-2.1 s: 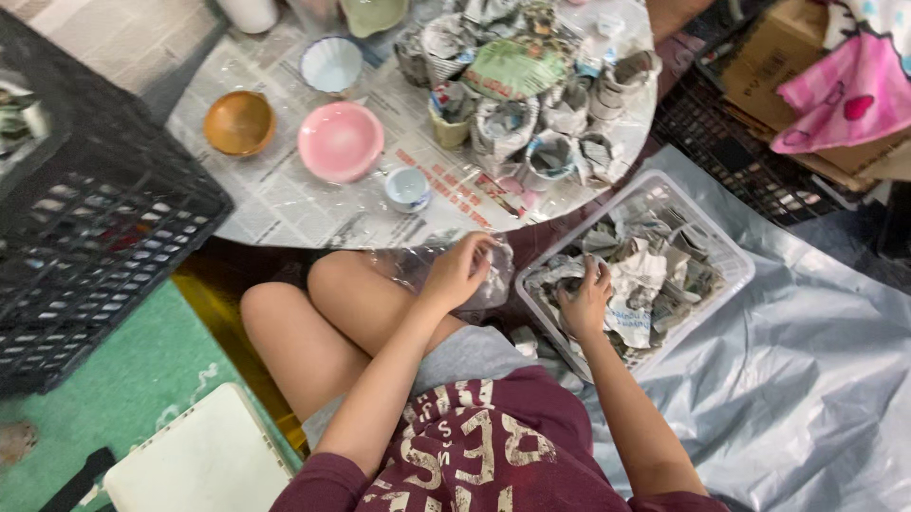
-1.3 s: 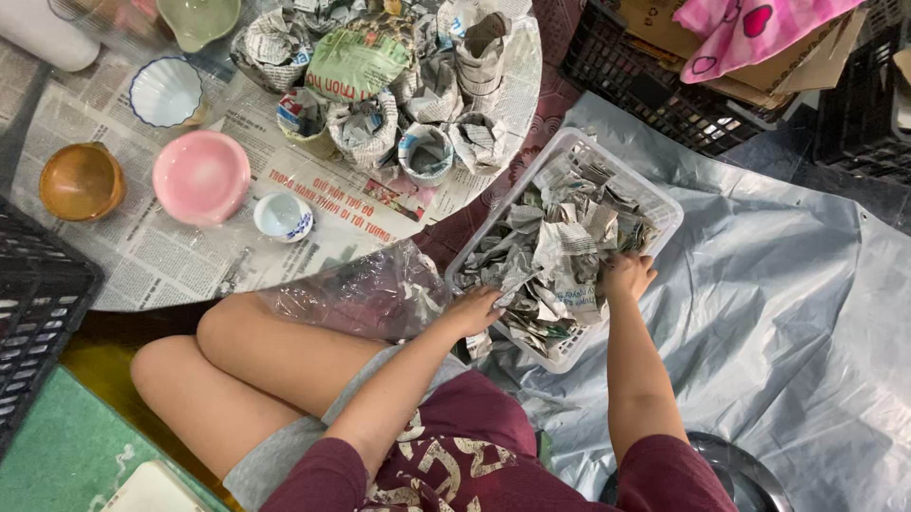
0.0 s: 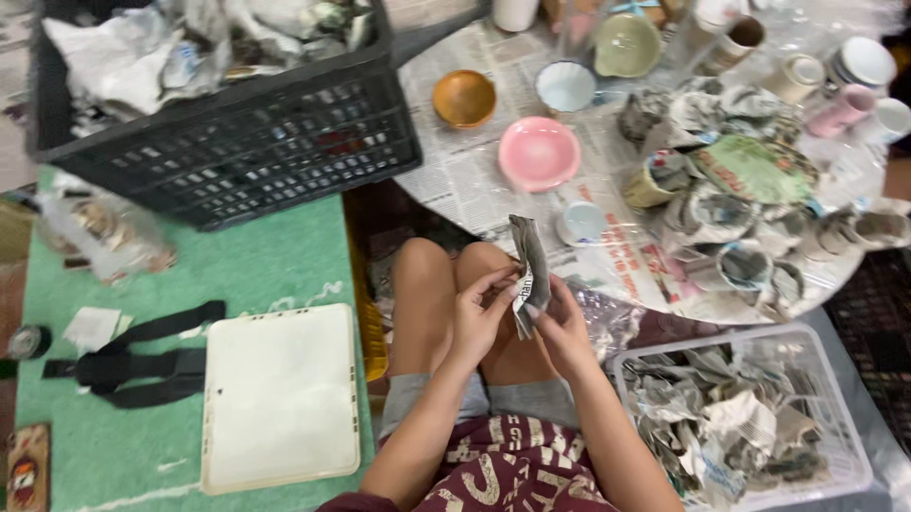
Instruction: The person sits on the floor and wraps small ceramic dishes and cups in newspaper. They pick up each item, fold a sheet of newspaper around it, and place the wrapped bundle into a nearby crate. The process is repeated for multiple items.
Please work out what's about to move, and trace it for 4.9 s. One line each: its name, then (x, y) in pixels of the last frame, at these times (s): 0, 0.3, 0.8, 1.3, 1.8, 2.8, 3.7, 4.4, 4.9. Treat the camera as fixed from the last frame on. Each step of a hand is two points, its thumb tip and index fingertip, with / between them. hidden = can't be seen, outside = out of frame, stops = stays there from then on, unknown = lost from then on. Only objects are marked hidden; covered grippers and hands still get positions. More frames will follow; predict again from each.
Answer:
small blue and white cup: (582, 223) (582, 223) (582, 223) (582, 223) (582, 223) (473, 263) (457, 280) hidden hidden
newspaper sheet with green picture: (530, 277) (513, 270) (471, 275) (487, 273) (474, 277) (459, 285) (477, 252) (484, 256) (471, 251)
left hand: (515, 291)/(514, 272) (456, 282)/(456, 265) (456, 278)/(456, 275) (419, 271)/(418, 264) (414, 275)/(407, 271) (408, 273)/(396, 270) (409, 279)/(409, 267) (479, 293)/(479, 273) (479, 288)/(483, 265)
right hand: (537, 310)/(543, 278) (539, 293)/(533, 281) (498, 281)/(531, 243) (553, 269)/(551, 258) (556, 248)/(577, 222) (487, 282)/(494, 270) (472, 280)/(474, 252) (505, 275)/(523, 254) (514, 285)/(512, 284)

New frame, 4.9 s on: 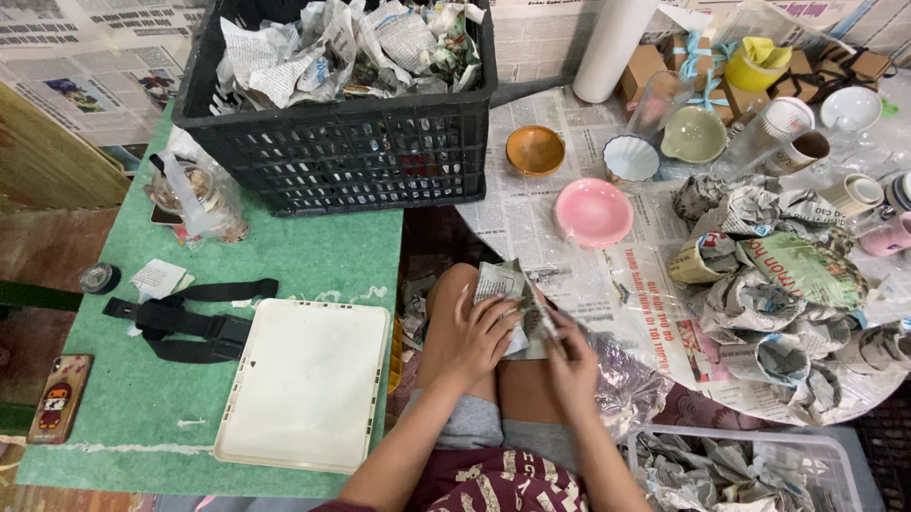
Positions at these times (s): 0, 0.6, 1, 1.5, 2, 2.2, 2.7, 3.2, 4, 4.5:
newspaper sheet with green picture: (512, 296) (499, 299) (498, 298) (503, 304) (510, 295) (505, 293) (510, 302) (500, 309) (532, 308) (543, 313)
left hand: (514, 333)/(522, 312) (487, 344)/(491, 291) (501, 325)/(468, 299) (499, 319)/(478, 312) (503, 318)/(489, 310) (501, 315)/(483, 312) (490, 316)/(482, 315) (480, 321)/(462, 306) (503, 316)/(494, 311) (506, 321)/(498, 316)
right hand: (546, 338)/(544, 336) (488, 370)/(488, 336) (487, 373)/(486, 346) (530, 316)/(545, 298) (523, 318)/(523, 300) (517, 320)/(522, 302) (526, 321)/(544, 291) (505, 330)/(528, 296) (515, 330)/(534, 313) (516, 330)/(522, 318)

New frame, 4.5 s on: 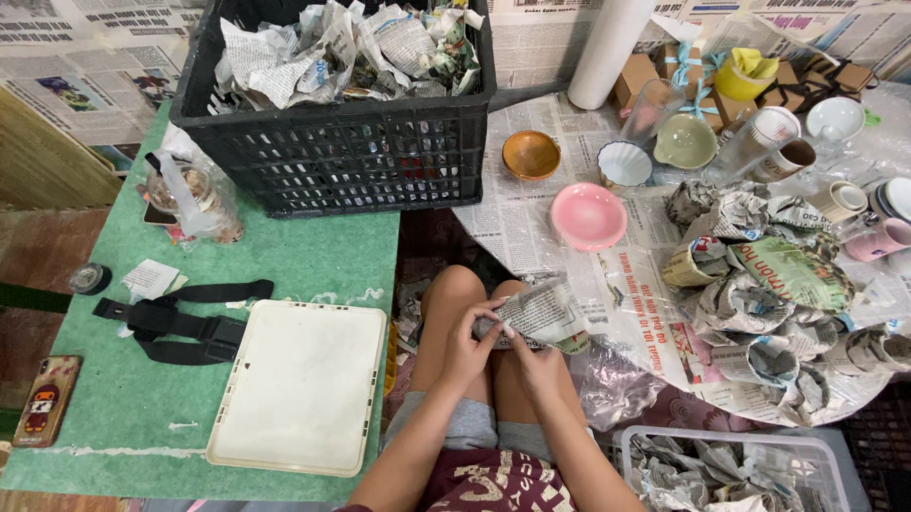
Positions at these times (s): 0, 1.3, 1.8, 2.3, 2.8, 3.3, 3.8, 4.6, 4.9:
newspaper sheet with green picture: (538, 316) (521, 325) (512, 326) (502, 324) (499, 321) (494, 321) (494, 318) (489, 317) (488, 313)
left hand: (502, 323)/(494, 318) (462, 307)/(494, 289) (485, 311)/(494, 297) (482, 314)/(493, 295) (482, 312)/(492, 295) (472, 310)/(489, 295) (475, 314)/(489, 298) (470, 309)/(485, 294) (465, 307)/(488, 295)
right hand: (511, 333)/(517, 321) (486, 335)/(500, 308) (486, 346)/(502, 310) (503, 333)/(519, 318) (499, 331)/(511, 314) (515, 336)/(514, 322) (500, 353)/(500, 328) (496, 346)/(497, 324) (486, 344)/(483, 315)

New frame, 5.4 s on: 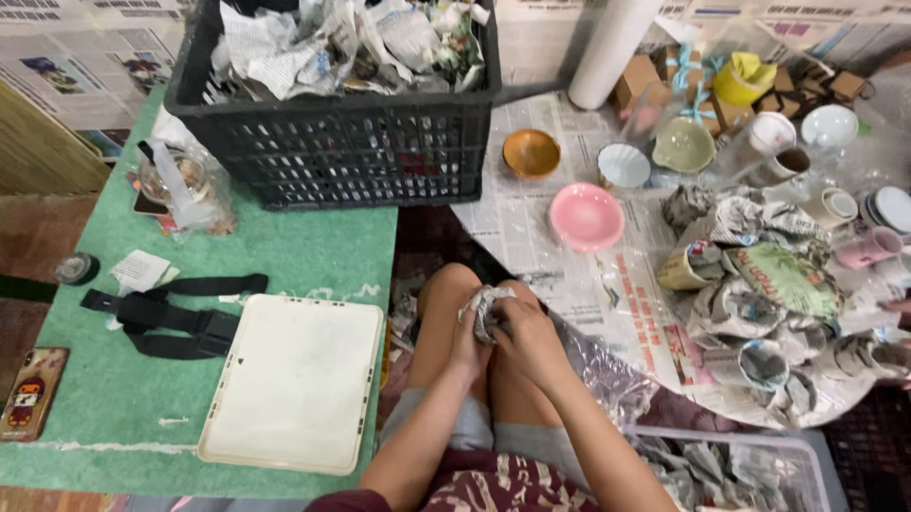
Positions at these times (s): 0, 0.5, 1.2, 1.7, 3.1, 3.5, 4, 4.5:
newspaper sheet with green picture: (487, 311) (486, 261) (486, 235) (480, 235) (488, 248) (483, 247) (494, 251) (495, 256)
crumpled colorful newspaper scrap: (455, 57) (455, 57) (455, 57) (496, 60) (509, 272) (505, 255) (507, 262) (503, 256)
left hand: (470, 302)/(486, 285) (471, 258)/(483, 239) (460, 221)/(472, 214) (454, 224)/(468, 215) (479, 230)/(488, 220) (478, 229)/(478, 217) (501, 230)/(492, 218) (483, 239)/(488, 221)
right hand: (496, 332)/(498, 311) (497, 282)/(492, 267) (457, 96)/(464, 78) (488, 97)/(516, 58) (542, 251)/(557, 229) (509, 255)/(522, 245) (495, 284)/(524, 265) (517, 264)/(520, 260)

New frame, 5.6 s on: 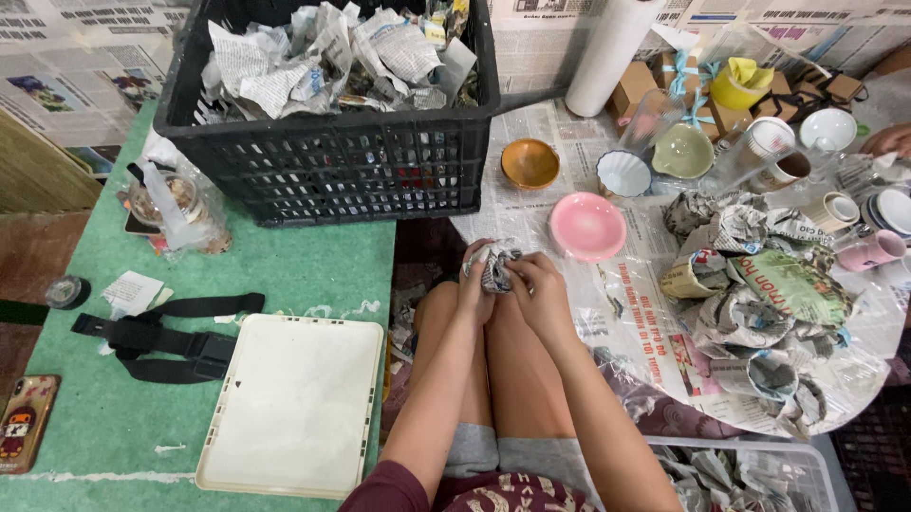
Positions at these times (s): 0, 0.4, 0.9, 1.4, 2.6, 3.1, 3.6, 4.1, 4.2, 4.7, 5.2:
newspaper sheet with green picture: (492, 266) (481, 256) (493, 264) (486, 260) (479, 261) (504, 278) (527, 306) (547, 319) (545, 324) (582, 329) (576, 339)
left hand: (484, 248)/(488, 232) (456, 235)/(477, 220) (484, 249)/(488, 232) (459, 246)/(481, 235) (452, 245)/(490, 244) (477, 258)/(500, 245) (499, 287)/(521, 274) (511, 298)/(537, 288) (510, 300)/(535, 290) (538, 297)/(579, 296) (548, 313)/(568, 310)
right hand: (512, 279)/(510, 267) (507, 282)/(495, 263) (501, 273)/(503, 263) (486, 300)/(489, 271) (483, 302)/(475, 270) (502, 293)/(529, 248) (540, 299)/(535, 270) (543, 336)/(559, 282) (567, 319)/(561, 285) (565, 353)/(610, 292) (563, 375)/(610, 305)

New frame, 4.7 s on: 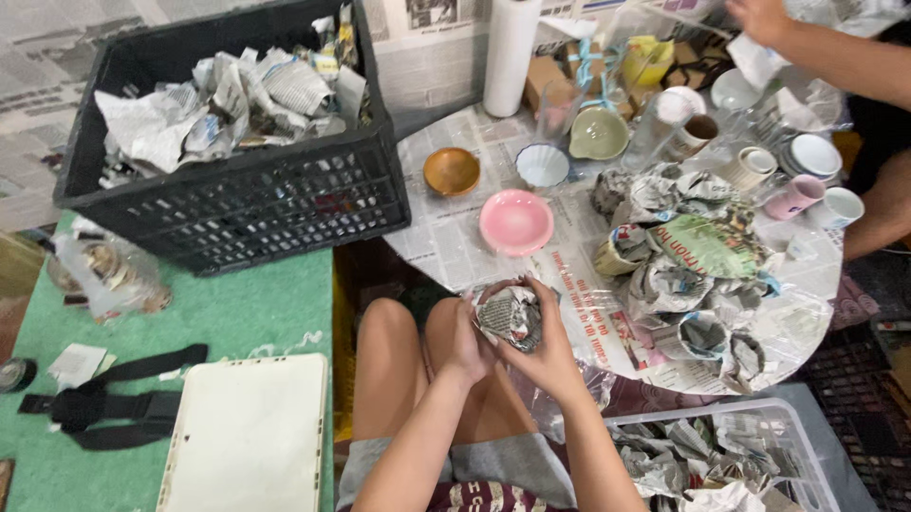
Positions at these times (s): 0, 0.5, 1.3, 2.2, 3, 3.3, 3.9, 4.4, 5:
newspaper sheet with green picture: (508, 316) (512, 328) (761, 355) (779, 331) (781, 319) stops
scalloped blue-rimmed white bowl: (542, 165) (542, 165) (542, 165) (542, 165) (542, 165) (542, 165) (546, 170) (554, 233) (536, 288)
left hand: (469, 293)/(509, 285) (491, 308)/(512, 301) (541, 321)/(558, 313) (573, 301)/(587, 302) (567, 274)/(578, 271) (558, 267)/(568, 272) (531, 265)/(553, 266) (530, 254)/(551, 263) (521, 278)/(520, 259)
right hand: (496, 343)/(528, 276) (502, 365)/(534, 288) (734, 363)/(800, 353) (755, 313)/(812, 325) (623, 185)/(619, 175) (589, 156)/(584, 166) (559, 177)/(563, 168) (575, 239)/(576, 228) (559, 297)/(567, 283)

